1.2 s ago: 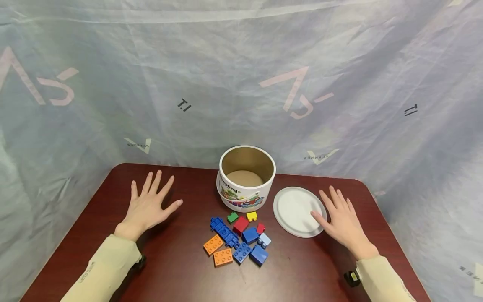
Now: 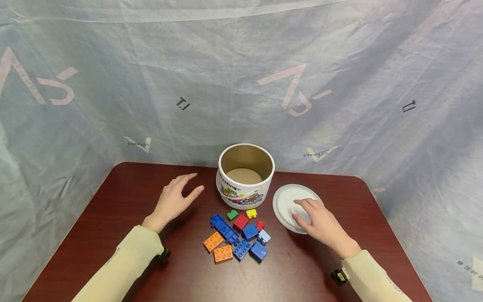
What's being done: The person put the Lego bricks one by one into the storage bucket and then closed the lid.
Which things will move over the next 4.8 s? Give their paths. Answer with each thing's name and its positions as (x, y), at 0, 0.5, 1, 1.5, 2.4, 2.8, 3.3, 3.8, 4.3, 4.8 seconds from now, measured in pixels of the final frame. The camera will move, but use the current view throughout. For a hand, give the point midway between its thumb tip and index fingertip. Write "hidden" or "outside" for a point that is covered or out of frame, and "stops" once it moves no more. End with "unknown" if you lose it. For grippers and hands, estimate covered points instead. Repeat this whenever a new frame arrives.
light blue brick: (263, 237) (263, 237) (263, 237) (263, 237) (264, 238) (267, 237) (272, 225) (279, 203) (278, 178) (269, 163)
left hand: (199, 181) (210, 175) (218, 166) (221, 161) stops
right hand: (295, 209) (287, 213) (278, 216) (269, 227) (266, 238) (271, 237) (276, 225) (283, 205) (282, 180) (273, 163)

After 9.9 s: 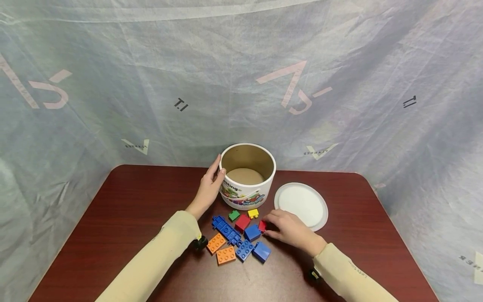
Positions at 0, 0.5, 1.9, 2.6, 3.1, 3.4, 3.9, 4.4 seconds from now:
small red brick: (263, 226) (263, 226) (273, 210) (271, 191) (267, 176) (265, 170) (258, 165) (255, 161)
right hand: (264, 228) (263, 228) (273, 212) (272, 194) (269, 179) (265, 175) (259, 168) (256, 164)

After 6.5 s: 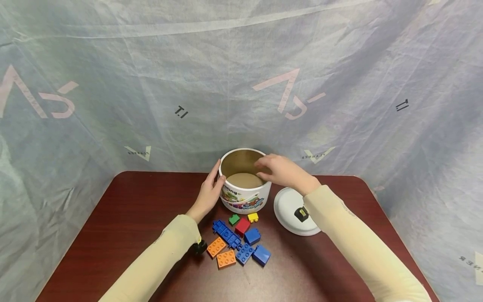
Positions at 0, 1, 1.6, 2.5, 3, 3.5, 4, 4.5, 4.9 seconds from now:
blue square brick: (261, 255) (261, 255) (261, 255) (261, 255) (262, 256) (265, 253) (267, 251) (273, 237) (272, 225)
right hand: (256, 172) (264, 196) (265, 217) (265, 248) (261, 256) (267, 253) (269, 250) (275, 237) (275, 225)

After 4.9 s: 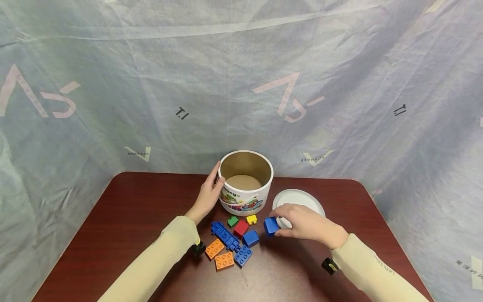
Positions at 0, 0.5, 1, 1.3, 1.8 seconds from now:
blue square brick: (271, 226) (268, 213) (265, 197) (261, 190) (262, 173)
right hand: (273, 226) (270, 214) (267, 199) (265, 191) (265, 174)

